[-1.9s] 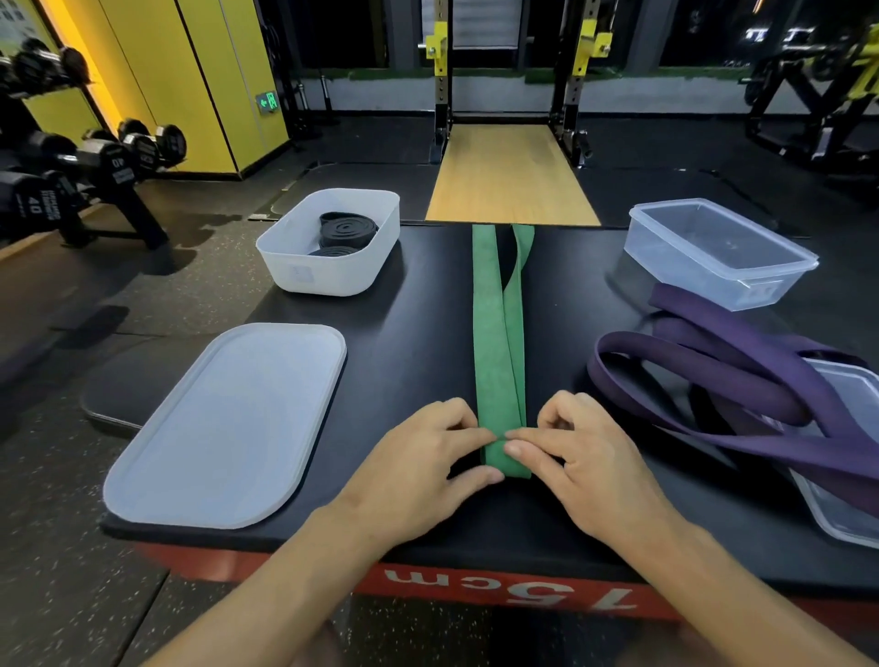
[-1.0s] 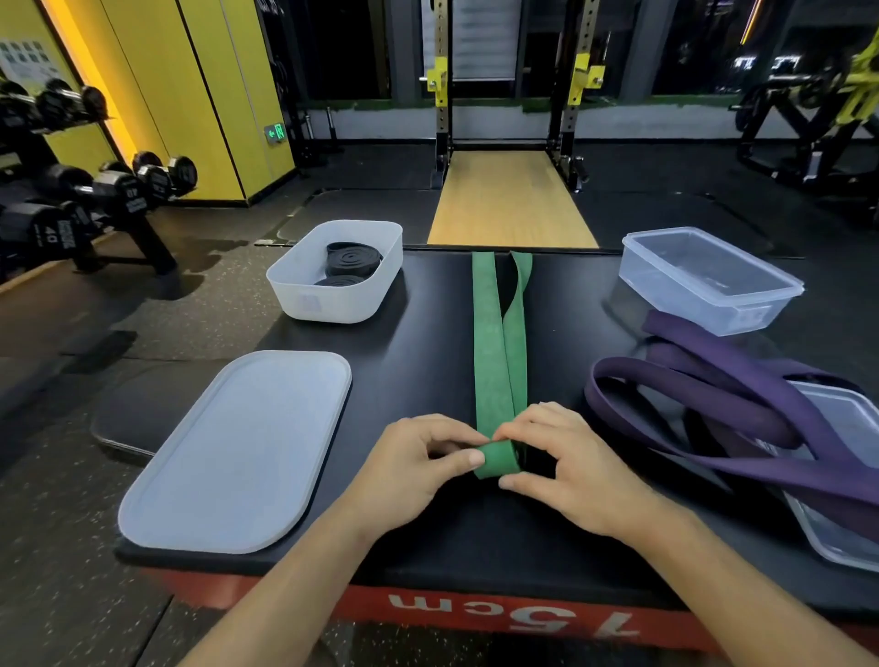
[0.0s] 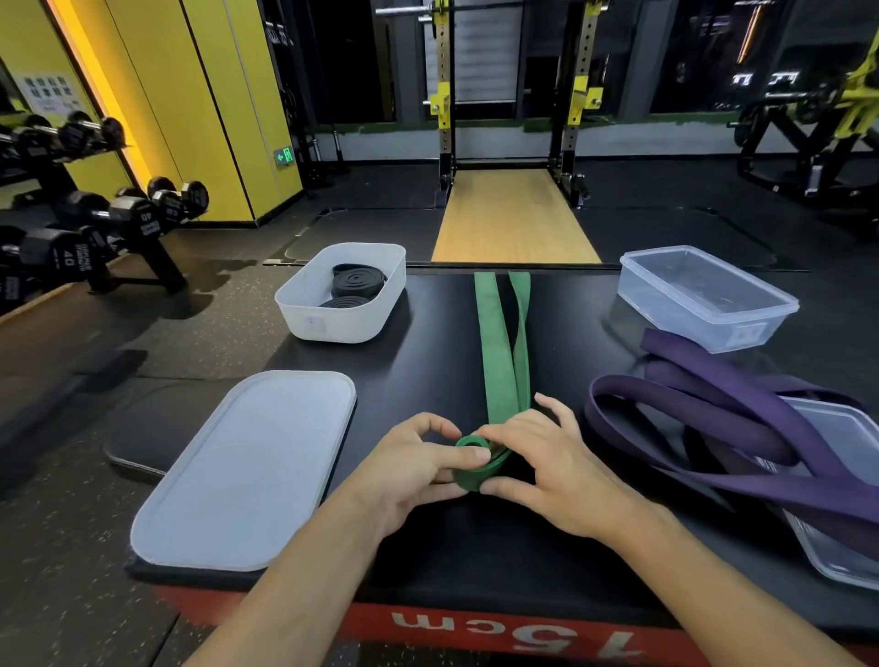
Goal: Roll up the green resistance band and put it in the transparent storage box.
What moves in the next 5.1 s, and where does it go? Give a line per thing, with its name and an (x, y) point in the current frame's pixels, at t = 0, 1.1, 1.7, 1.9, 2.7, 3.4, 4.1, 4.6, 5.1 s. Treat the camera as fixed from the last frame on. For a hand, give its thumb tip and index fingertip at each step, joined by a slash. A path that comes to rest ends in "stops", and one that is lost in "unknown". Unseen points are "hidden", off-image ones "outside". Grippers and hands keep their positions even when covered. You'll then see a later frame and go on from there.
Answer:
green resistance band: (503, 380) (524, 392) (517, 395) (517, 395) (519, 400) (521, 401) (516, 399) stops
left hand: (488, 459)/(464, 437) (503, 473)/(473, 478) (495, 475)/(478, 469) (493, 472)/(489, 470) (485, 485)/(474, 467) (474, 459)/(483, 459) (488, 481)/(475, 468) (488, 481)/(464, 475) (493, 484)/(507, 465)
right hand: (479, 482)/(472, 434) (477, 498)/(475, 470) (505, 493)/(483, 439) (503, 496)/(490, 469) (484, 525)/(508, 492) (483, 528)/(491, 478) (495, 516)/(476, 445) (491, 523)/(470, 466) (433, 526)/(508, 486)

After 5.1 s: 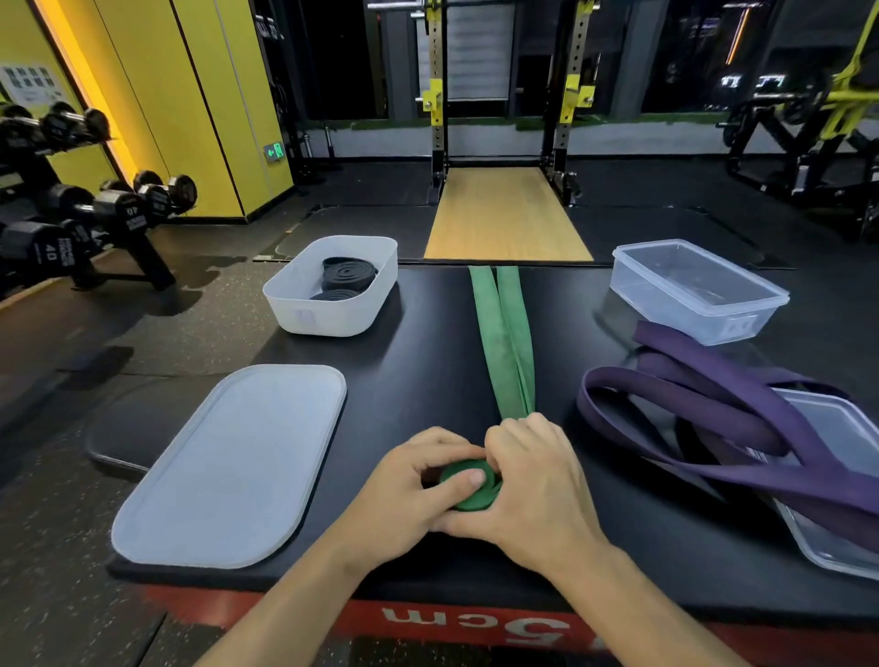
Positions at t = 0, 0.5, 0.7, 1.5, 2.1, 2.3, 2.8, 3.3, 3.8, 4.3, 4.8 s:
green resistance band: (511, 385) (512, 393) (512, 395) (516, 396) (509, 387) (506, 385) (506, 393) (505, 383) (506, 389) (494, 380) (508, 380)
left hand: (485, 476)/(500, 457) (487, 493)/(454, 435) (485, 481)/(467, 459) (475, 476)/(456, 429) (462, 462)/(470, 447) (456, 458)/(474, 438) (460, 465)/(443, 418) (450, 454)/(468, 434) (445, 452)/(436, 431) (454, 449)/(457, 441) (447, 449)/(458, 426)
right hand: (425, 519)/(501, 478) (487, 525)/(448, 435) (482, 529)/(471, 464) (490, 531)/(462, 428) (459, 532)/(501, 464) (422, 510)/(496, 466) (480, 517)/(443, 425) (437, 509)/(490, 454) (485, 506)/(451, 418) (454, 530)/(492, 455) (447, 524)/(494, 461)

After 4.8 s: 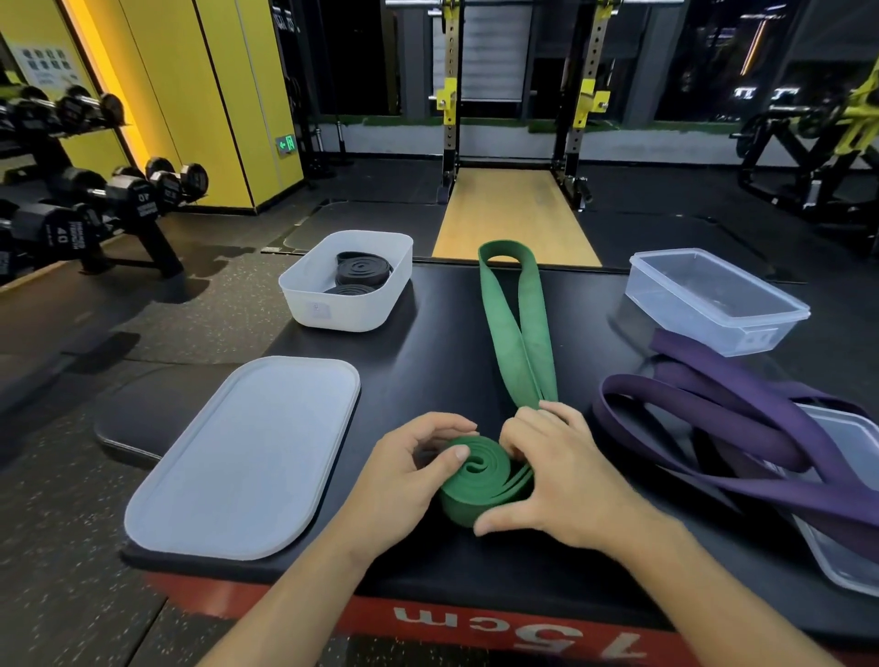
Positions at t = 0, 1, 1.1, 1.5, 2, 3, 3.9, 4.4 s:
green resistance band: (529, 382) (523, 378) (524, 381) (533, 388) (544, 390) (493, 473) (487, 459) (483, 454)
left hand: (464, 449)/(476, 427) (478, 461)/(478, 429) (474, 460)/(480, 434) (474, 459)/(489, 441) (472, 458)/(488, 441) (481, 459)/(466, 436) (491, 466)/(475, 422) (486, 468)/(488, 415)
right hand: (464, 525)/(511, 464) (454, 522)/(508, 458) (450, 519)/(497, 458) (496, 507)/(549, 482) (528, 479)/(548, 467) (526, 500)/(465, 421) (462, 517)/(511, 449) (456, 500)/(471, 427)

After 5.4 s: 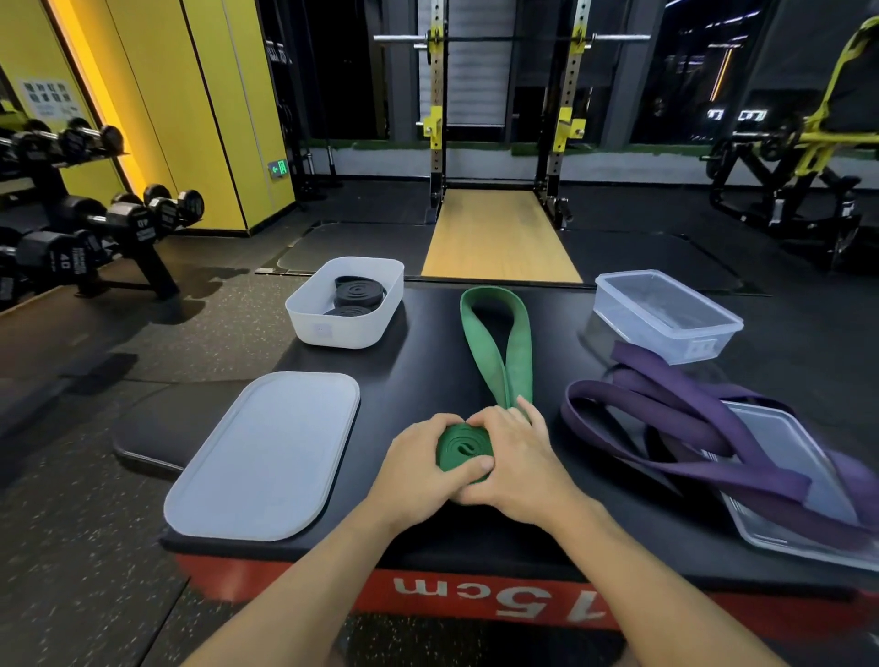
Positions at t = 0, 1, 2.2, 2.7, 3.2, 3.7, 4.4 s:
left hand: (489, 459)/(471, 430) (475, 453)/(463, 420) (478, 471)/(452, 429) (463, 453)/(451, 418) (467, 459)/(458, 423) stops
right hand: (448, 486)/(466, 424) (473, 492)/(467, 413) (473, 504)/(455, 409) (448, 501)/(479, 428) (454, 499)/(480, 423) (475, 500)/(463, 412) (439, 488)/(490, 447)

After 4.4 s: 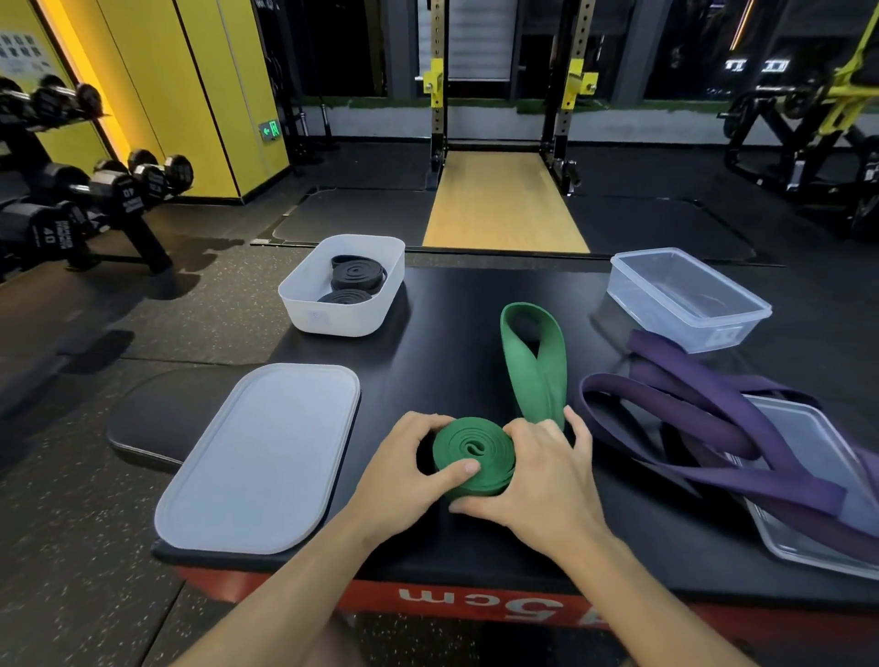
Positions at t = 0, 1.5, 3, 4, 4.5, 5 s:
left hand: (472, 463)/(460, 427) (454, 447)/(449, 406) stops
right hand: (446, 501)/(500, 451) (486, 447)/(474, 400) (570, 341)/(541, 324) (547, 315)/(549, 335) (567, 325)/(535, 309) (553, 309)/(564, 306)

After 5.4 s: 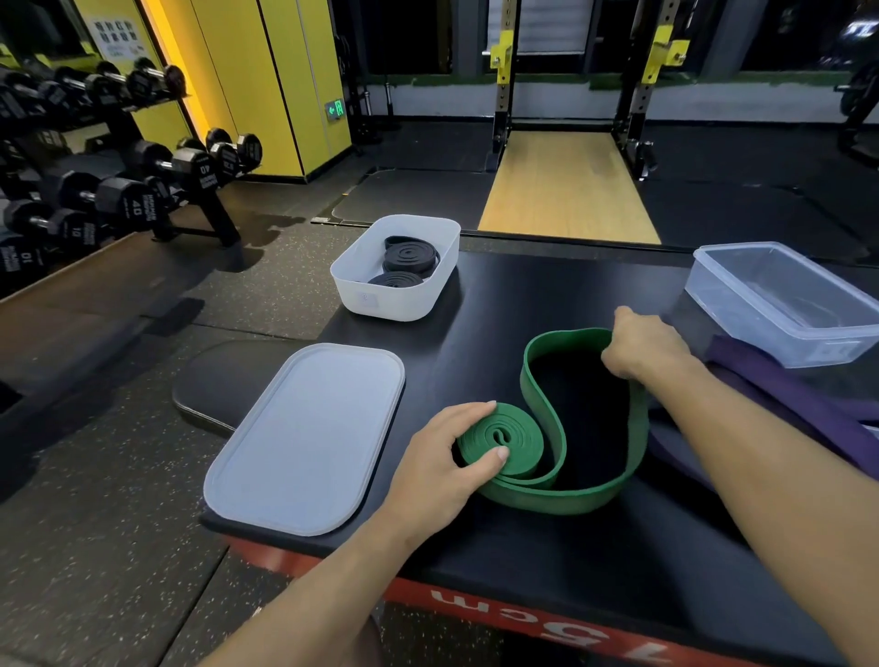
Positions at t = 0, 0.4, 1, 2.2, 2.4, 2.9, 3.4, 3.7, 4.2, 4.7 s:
right hand: (615, 348)/(625, 331) (551, 340)/(565, 356) (544, 391)/(560, 369) (554, 388)/(603, 398) (592, 390)/(601, 394) (548, 374)/(605, 338) (569, 393)/(575, 374) (548, 403)/(571, 382) (552, 429)/(553, 446) (545, 427)/(538, 410)

